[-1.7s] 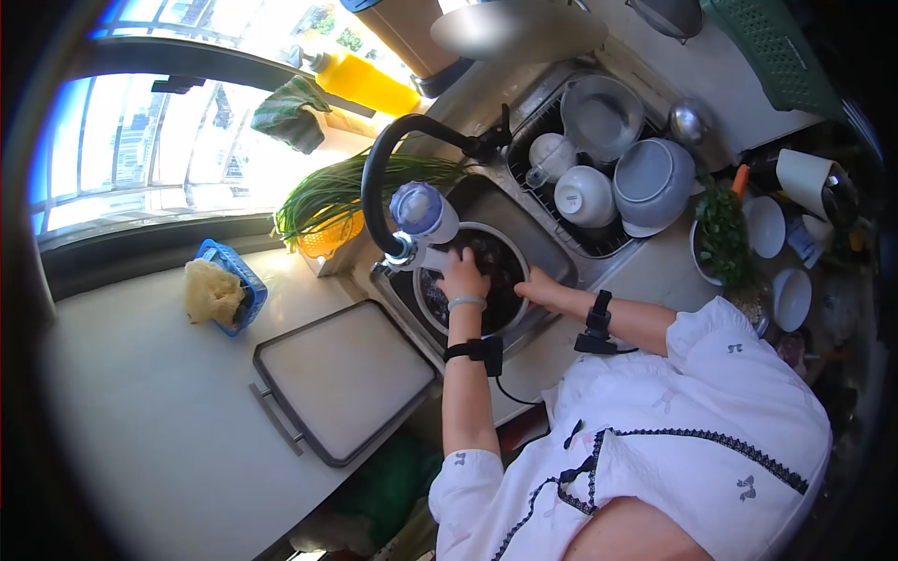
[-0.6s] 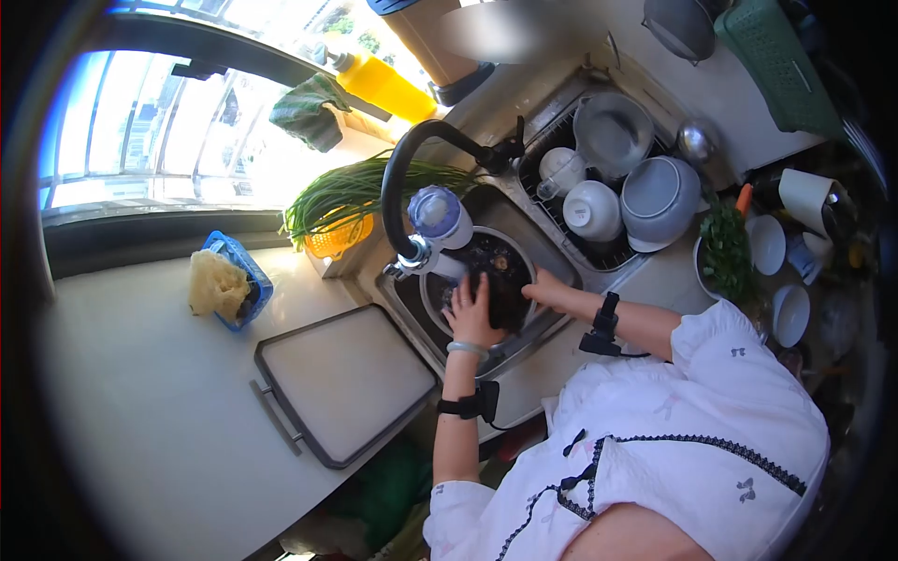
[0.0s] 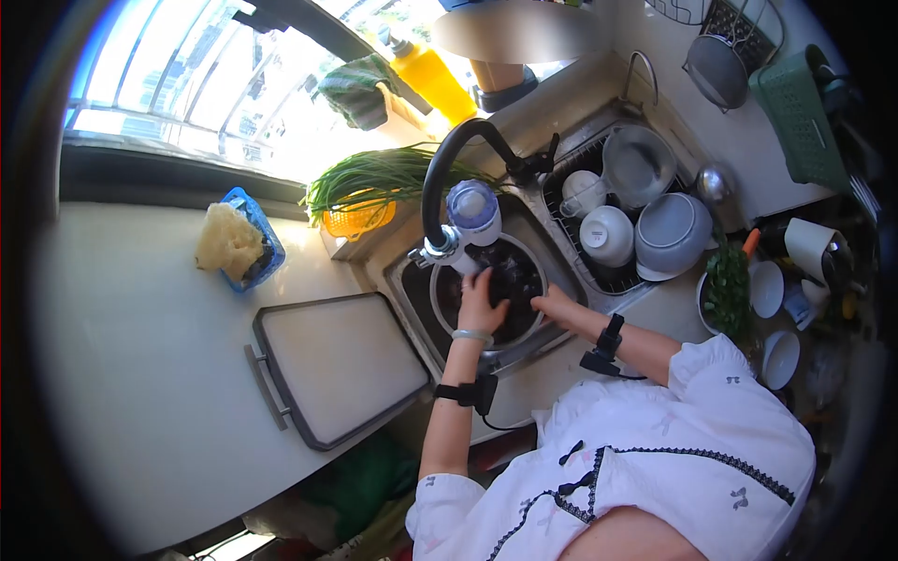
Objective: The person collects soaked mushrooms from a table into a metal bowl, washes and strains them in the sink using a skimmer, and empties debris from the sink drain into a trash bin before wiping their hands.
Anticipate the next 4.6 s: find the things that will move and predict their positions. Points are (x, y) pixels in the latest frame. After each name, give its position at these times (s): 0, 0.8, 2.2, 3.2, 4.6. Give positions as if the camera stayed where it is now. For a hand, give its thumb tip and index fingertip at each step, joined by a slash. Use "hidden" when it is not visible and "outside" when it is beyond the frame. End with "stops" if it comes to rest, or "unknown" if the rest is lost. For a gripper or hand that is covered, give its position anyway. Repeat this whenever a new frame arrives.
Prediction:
metal soaking bowl: (488, 290) (489, 288) (473, 362) (460, 400) (512, 446)
raw pork: hidden hidden hidden (770, 460) (766, 429)
soaked dark mushrooms: (497, 286) (494, 285) (478, 359) (454, 392) (478, 426)
left hand: (507, 302)/(490, 271) (473, 314)/(450, 288) (477, 414)/(472, 400) (464, 437)/(465, 432) (654, 484)/(664, 468)
right hand: (532, 307)/(526, 285) (531, 304)/(525, 291) (541, 189)/(551, 156) (705, 418)/(701, 397) (787, 436)/(792, 430)

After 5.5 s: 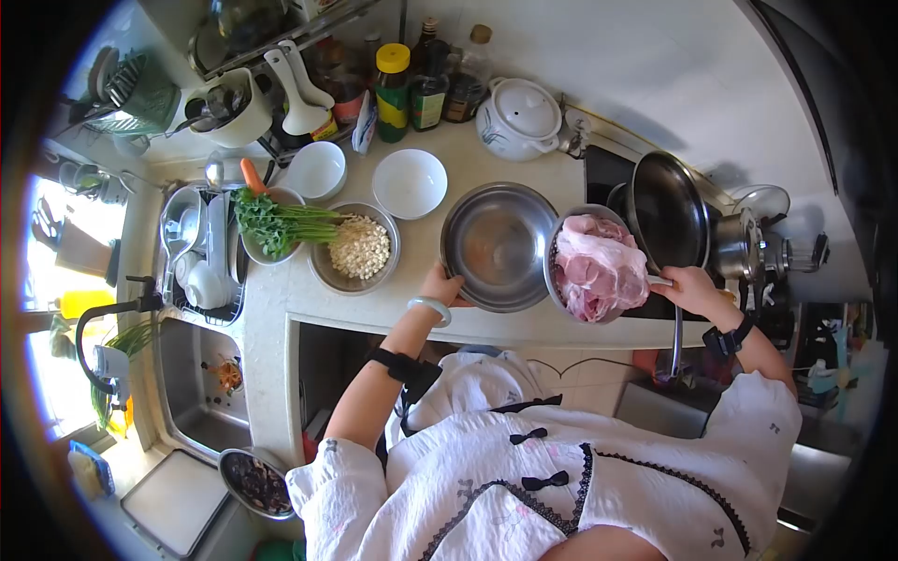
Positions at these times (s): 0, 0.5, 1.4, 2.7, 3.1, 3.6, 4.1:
metal skimmer with wooden handle: (596, 265) (562, 260) (522, 256) (628, 201) (669, 185) (379, 214) (181, 377)
wide steel basin: (501, 247) (263, 365) (147, 404) (573, 246) (571, 217) (566, 194) (566, 194)
raw pork: (599, 265) (564, 259) (520, 254) (576, 254) (573, 220) (564, 195) (564, 195)
left hand: (464, 277)/(458, 260) (263, 414)/(259, 399) (172, 447)/(144, 437) (532, 270)/(534, 241) (550, 243)/(541, 233) (324, 337)/(317, 319) (278, 480)/(237, 475)
right hand: (655, 289)/(665, 282) (616, 293)/(627, 287) (575, 304)/(586, 304) (649, 272)/(664, 254) (647, 277)/(652, 254) (468, 292)/(452, 267) (238, 381)/(235, 376)

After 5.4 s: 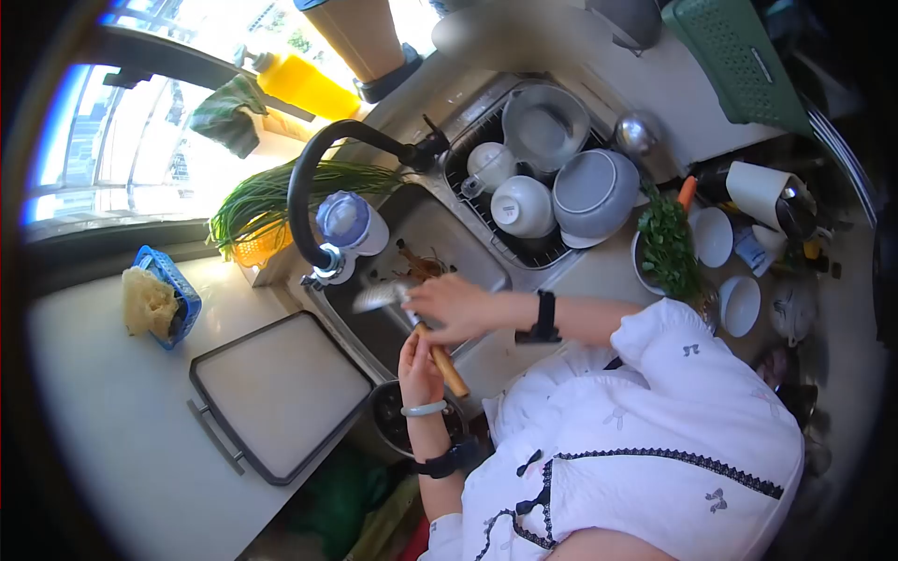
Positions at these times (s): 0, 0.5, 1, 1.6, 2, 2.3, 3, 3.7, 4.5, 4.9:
metal skimmer with wooden handle: (383, 297) (386, 276) (386, 277) (357, 274) (385, 281) (389, 301) (408, 310) (412, 339) (406, 353) (404, 360)
soaked dark mushrooms: (404, 415) (404, 415) (404, 415) (404, 415) (404, 415) (404, 415) (424, 399) (415, 411) (378, 431) (408, 349)
left hand: (421, 342)/(423, 327) (416, 354)/(415, 336) (420, 358)/(414, 338) (424, 339)/(409, 321) (444, 332)/(428, 310) (386, 433)/(372, 423) (425, 401)/(404, 388) (444, 419)/(412, 396) (378, 426)/(373, 431) (421, 361)/(386, 343)
right hand: (428, 326)/(411, 304) (419, 128)/(413, 118) (423, 205)/(420, 200) (383, 276)/(382, 254) (417, 294)/(416, 275) (435, 310)/(429, 321) (458, 318)/(445, 310) (470, 351)/(450, 332) (466, 361)/(447, 342) (468, 368)/(447, 353)

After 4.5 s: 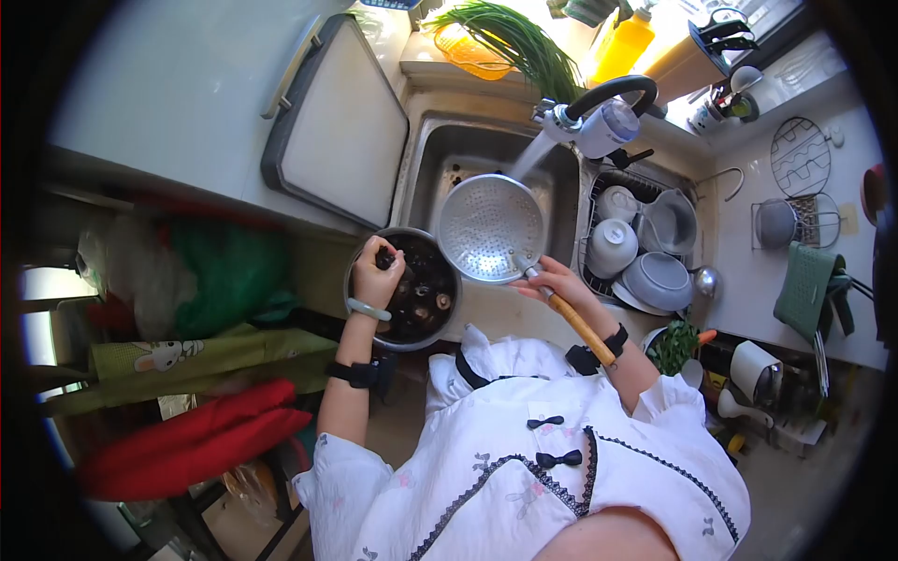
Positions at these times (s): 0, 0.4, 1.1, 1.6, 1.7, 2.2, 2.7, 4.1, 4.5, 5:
metal skimmer with wooden handle: (491, 230) (494, 231) (529, 154) (541, 167) (544, 166) (542, 169) (544, 195) (496, 237) (502, 236) (467, 245)
soaked dark mushrooms: (386, 258) (507, 228) (528, 162) (544, 177) (546, 178) (544, 176) (543, 198) (497, 241) (501, 240) (467, 248)
left hand: (402, 252)/(392, 251) (513, 244)/(512, 204) (526, 184)/(527, 178) (633, 187)/(648, 167) (638, 181)/(649, 168) (641, 166)/(644, 151) (470, 269)/(467, 254) (433, 304)/(428, 258) (411, 273)/(409, 256) (416, 264)/(409, 247)
right hand: (535, 281)/(524, 257) (539, 285)/(525, 262) (547, 207)/(538, 186) (565, 204)/(557, 189) (568, 202)/(561, 187) (579, 207)/(568, 195) (568, 245)/(559, 225) (545, 293)/(535, 258) (547, 291)/(537, 259) (521, 292)/(507, 265)

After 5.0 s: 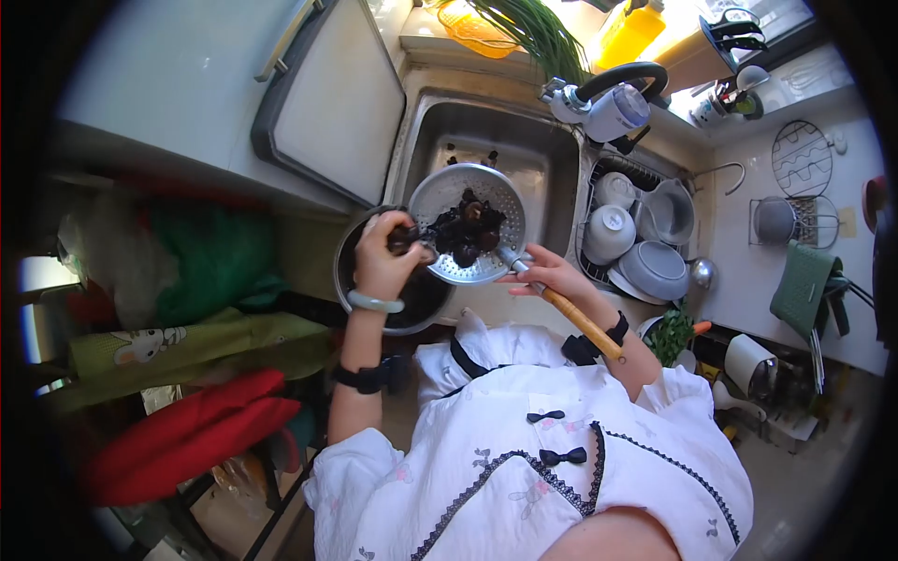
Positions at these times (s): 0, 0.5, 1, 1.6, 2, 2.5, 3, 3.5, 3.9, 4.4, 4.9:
metal skimmer with wooden handle: (467, 224) (456, 230) (494, 213) (500, 217) (488, 220) (473, 224) (481, 218) (481, 215) (487, 212) (494, 208) (511, 209)
soaked dark mushrooms: (466, 229) (462, 223) (497, 214) (501, 219) (490, 220) (482, 220) (486, 212) (484, 212) (489, 209) (503, 211) (513, 211)
left hand: (414, 243)/(408, 225) (494, 241)/(488, 210) (410, 277)/(371, 234) (400, 259)/(394, 250) (391, 252)/(382, 241) (489, 222)/(492, 201) (520, 232)/(514, 190) (521, 225)/(521, 187) (527, 221)/(525, 183) (501, 199)/(493, 170) (426, 270)/(415, 240)
right hand: (523, 276)/(507, 247) (517, 280)/(500, 250) (542, 269)/(529, 239) (547, 275)/(535, 242) (539, 273)/(527, 245) (528, 277)/(512, 245) (532, 271)/(518, 240) (535, 277)/(521, 240) (539, 280)/(527, 239) (543, 270)/(529, 237) (557, 273)/(545, 237)

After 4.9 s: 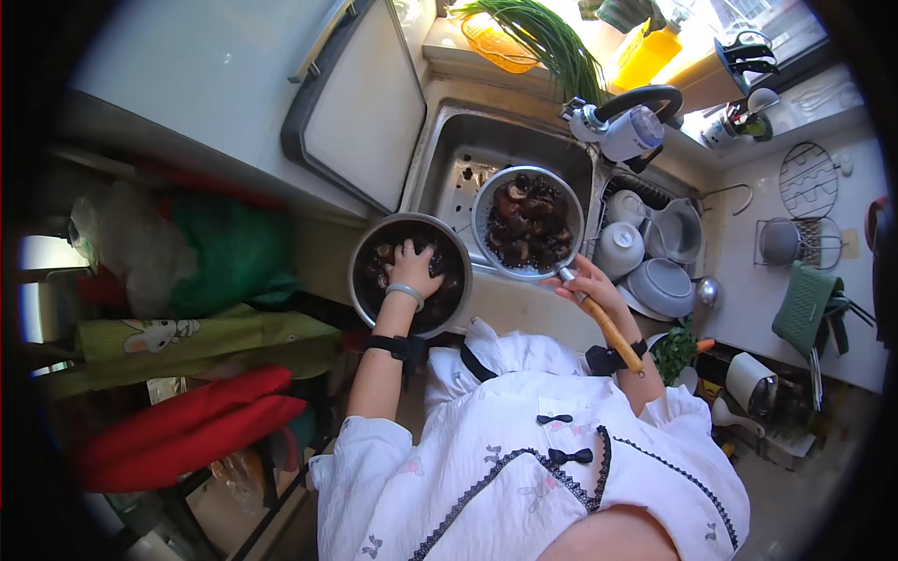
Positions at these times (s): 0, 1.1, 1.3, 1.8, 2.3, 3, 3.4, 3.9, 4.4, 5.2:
metal skimmer with wooden handle: (528, 223) (509, 228) (511, 223) (519, 220) (522, 223) (532, 225) (529, 233) (506, 235) (494, 238) (507, 235)
soaked dark mushrooms: (529, 224) (516, 226) (517, 219) (523, 221) (527, 222) (534, 227) (529, 233) (508, 236) (500, 236) (509, 236)
left hand: (440, 278)/(430, 248) (530, 229)/(531, 208) (548, 235)/(538, 205) (550, 222)/(542, 180) (557, 220)/(552, 180) (455, 274)/(446, 252) (408, 285)/(418, 273) (418, 236)/(410, 257) (523, 232)/(521, 214) (472, 199)/(468, 181)
right hand: (569, 287)/(558, 251) (554, 290)/(543, 256) (554, 289)/(544, 254) (555, 297)/(549, 252) (561, 286)/(552, 252) (575, 292)/(564, 254) (572, 298)/(560, 260) (557, 296)/(543, 261) (547, 298)/(531, 263) (555, 296)/(541, 262)

